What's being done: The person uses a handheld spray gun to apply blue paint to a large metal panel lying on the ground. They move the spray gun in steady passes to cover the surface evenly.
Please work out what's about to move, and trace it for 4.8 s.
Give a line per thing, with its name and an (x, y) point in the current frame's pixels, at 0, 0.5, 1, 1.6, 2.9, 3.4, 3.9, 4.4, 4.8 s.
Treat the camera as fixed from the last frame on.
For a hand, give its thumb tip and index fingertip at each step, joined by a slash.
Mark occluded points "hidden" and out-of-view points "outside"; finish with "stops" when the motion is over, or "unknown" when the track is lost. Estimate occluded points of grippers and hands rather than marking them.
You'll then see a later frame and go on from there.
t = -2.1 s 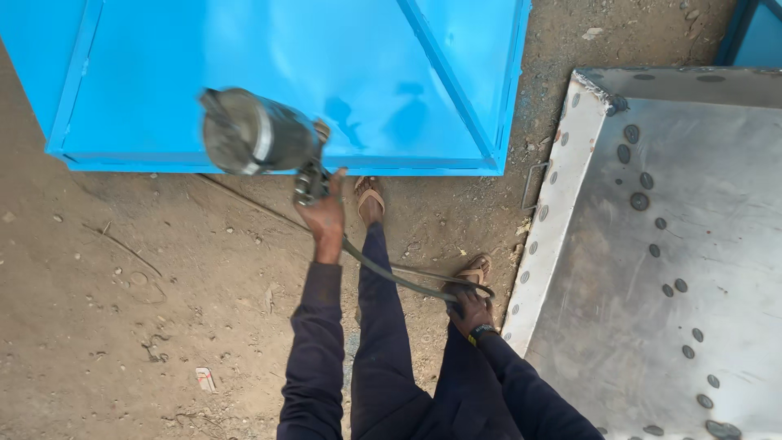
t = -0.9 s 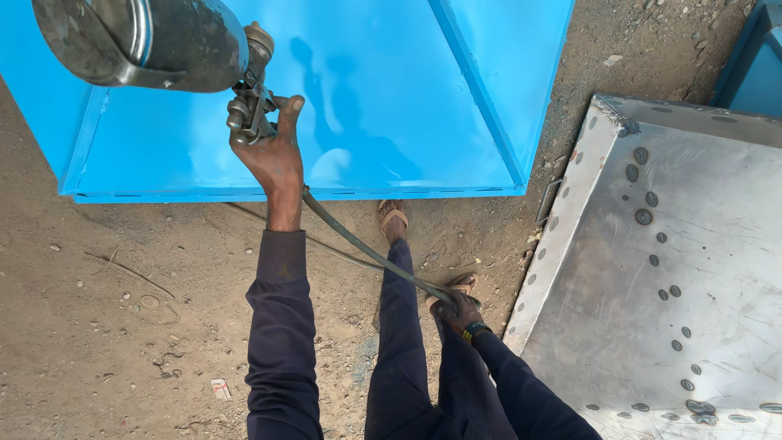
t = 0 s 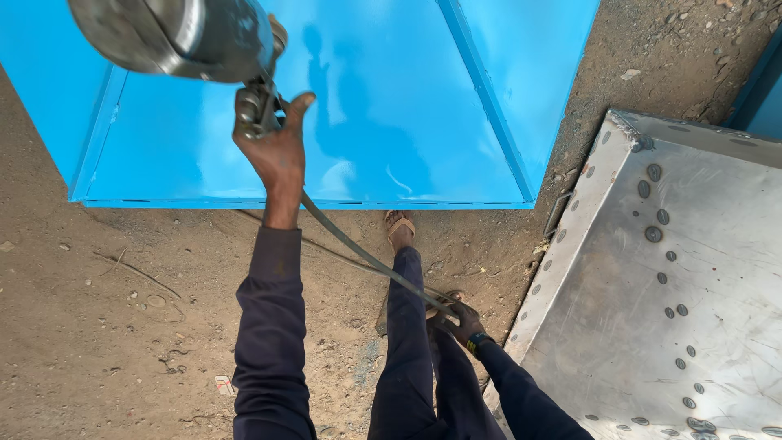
metal spray gun with paint cup: (214, 43) (251, 22) (342, 205) (405, 247) (241, 348) (335, 312) (281, 333) (254, 323) (307, 305)
dark rubber air hose: (385, 270) (388, 262) (440, 356) (497, 335) (485, 307) (475, 292) (464, 287) (467, 291) (452, 279)
left hand: (312, 98)/(282, 89) (326, 73)/(297, 70) (388, 236)/(372, 229) (434, 292)/(422, 279) (305, 330)/(292, 332) (357, 335)/(347, 324) (328, 329)/(318, 325) (319, 312)/(305, 314) (321, 324)/(328, 313)
right hand: (437, 319)/(446, 302) (438, 311)/(449, 295) (463, 363)/(469, 351) (468, 373)/(469, 368) (445, 366)/(445, 359) (474, 367)/(474, 361) (468, 362)/(470, 355) (468, 359)/(470, 354) (469, 367)/(473, 357)

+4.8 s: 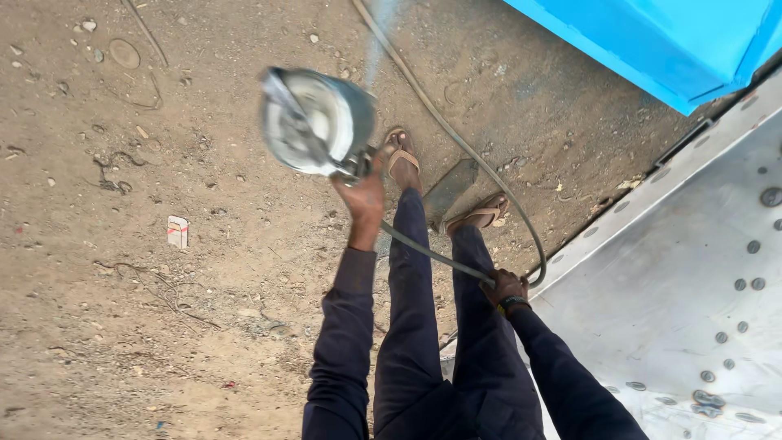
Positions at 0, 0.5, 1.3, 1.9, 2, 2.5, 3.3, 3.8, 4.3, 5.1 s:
metal spray gun with paint cup: (320, 125) (204, 87) (215, 95) (389, 128) (361, 105) (514, 158) (501, 154) (461, 181) (488, 227) outside
dark rubber air hose: (495, 177) (485, 176) (501, 176) (537, 194) (536, 198) (522, 209) (514, 212) (511, 186) (535, 206) (736, 159)
left hand: (333, 159)/(346, 148) (274, 121)/(267, 114) (309, 122)/(291, 115) (400, 168)/(425, 152) (397, 154)/(401, 135) (513, 200)/(507, 180) (518, 198)/(514, 175) (492, 219)/(492, 203) (544, 245)/(538, 231) outside
right hand: (480, 284)/(487, 275) (483, 277)/(492, 270) (501, 276)/(509, 271) (512, 282)/(517, 274) (506, 280)/(511, 271) (492, 287)/(494, 280) (489, 287)/(491, 279) (489, 283)/(492, 276) (514, 274)/(520, 260) (771, 302)/outside

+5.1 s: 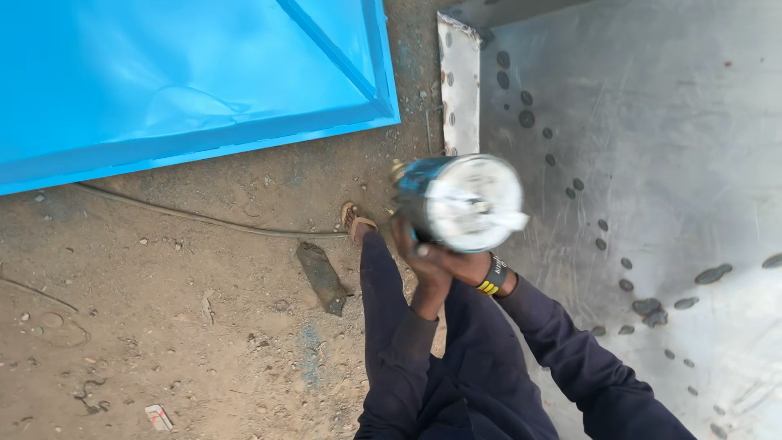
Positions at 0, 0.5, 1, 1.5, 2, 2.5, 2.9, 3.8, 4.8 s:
metal spray gun with paint cup: (455, 205) (592, 105) (602, 89) (590, 133) (573, 35) (565, 34) outside outside outside
dark rubber air hose: (281, 232) (355, 181) (412, 125) (398, 133) (430, 101) (416, 103) (430, 82) (430, 50) (438, 53)
left hand: (438, 225)/(416, 205) (546, 180)/(507, 152) (578, 202)/(550, 169) (483, 253)/(468, 236) (484, 249)/(469, 233) (474, 208)/(457, 193) (473, 217)/(455, 199) (477, 201)/(461, 184) (478, 198)/(464, 183)
right hand: (421, 252)/(418, 220) (547, 152)/(528, 142) (557, 123)/(561, 114) (552, 161)/(556, 155) (541, 65)/(548, 64) (520, 76)/(529, 74) (518, 10)/(528, 12) outside outside

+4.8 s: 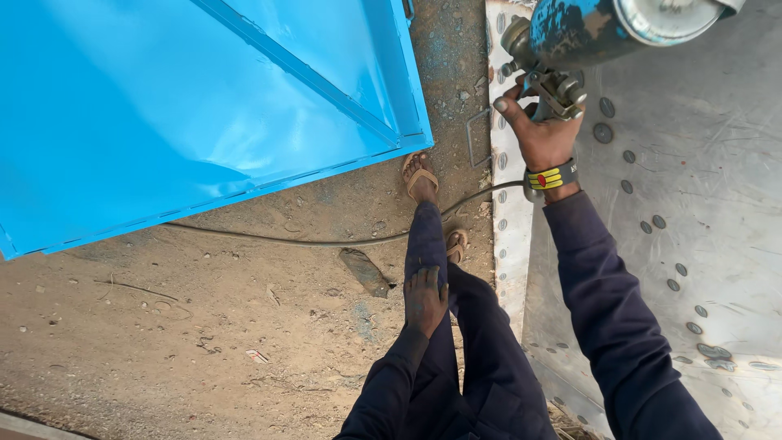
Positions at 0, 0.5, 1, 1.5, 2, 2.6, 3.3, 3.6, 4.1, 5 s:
metal spray gun with paint cup: (580, 34) (598, 33) outside outside outside outside outside outside outside (598, 135)
dark rubber air hose: (354, 242) (359, 240) (358, 232) (359, 223) (359, 217) (353, 220) (359, 222) (353, 228) (356, 231) (356, 268)
right hand: (500, 98)/(520, 83) (541, 64)/(559, 56) (521, 69)/(539, 59) (512, 32)/(534, 15) outside (474, 85)/(495, 69) outside (469, 79)/(490, 76) (479, 70)/(502, 62) (509, 191)/(525, 178)

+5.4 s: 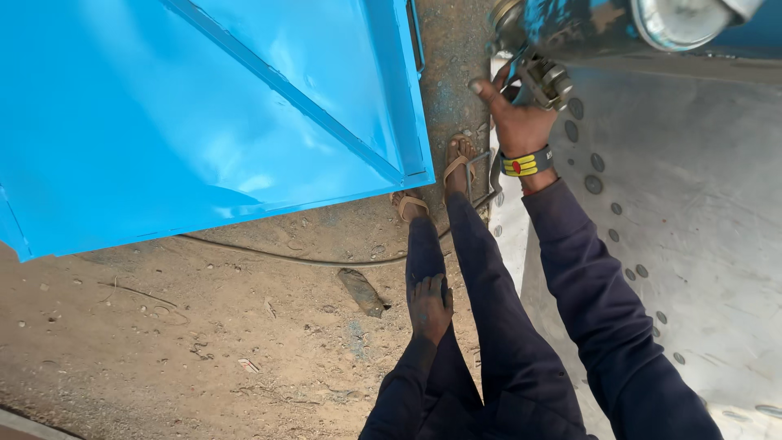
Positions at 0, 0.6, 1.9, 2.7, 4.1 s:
metal spray gun with paint cup: (580, 27) outside outside (564, 135) (562, 54)
dark rubber air hose: (348, 263) (355, 245) (351, 252) (359, 271) (370, 265)
left hand: (448, 292)/(439, 275) (453, 292)/(444, 278) (458, 291)/(449, 277) (465, 284)/(455, 272) (487, 285)/(476, 272)
right hand: (477, 86)/(495, 76) (464, 10)/outside (450, 37)/(477, 13) (482, 186)/(498, 170) (512, 160)/(524, 135)

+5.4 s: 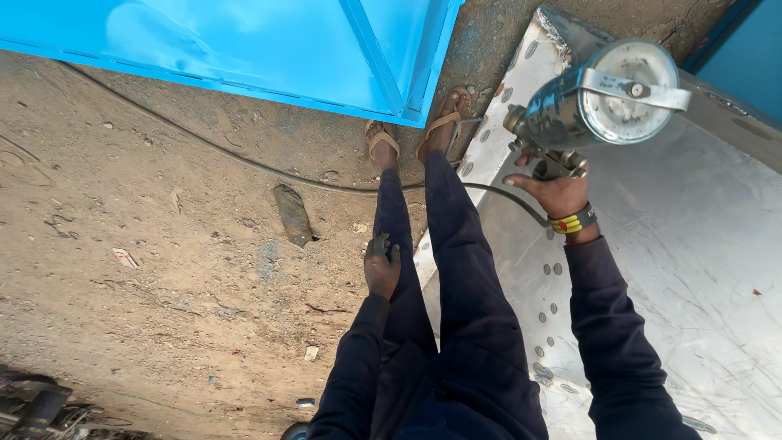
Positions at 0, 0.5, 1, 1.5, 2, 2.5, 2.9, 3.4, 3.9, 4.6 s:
metal spray gun with paint cup: (586, 108) outside outside outside outside outside outside outside (491, 19) (458, 268)
dark rubber air hose: (330, 186) (298, 184) (278, 157) (284, 142) (273, 140) (262, 138) (253, 136) (259, 129) (263, 164) (208, 240)
left hand: (396, 247)/(387, 235) (390, 241)/(380, 228) (381, 236)/(374, 221) (372, 224)/(366, 210) (369, 216)/(363, 204) (373, 215)/(366, 202) (377, 216)/(369, 205) (375, 217)/(367, 206) (379, 225)/(370, 213) (300, 251)/(291, 241)
right hand: (508, 179)/(523, 160) (450, 4)/outside outside outside unknown

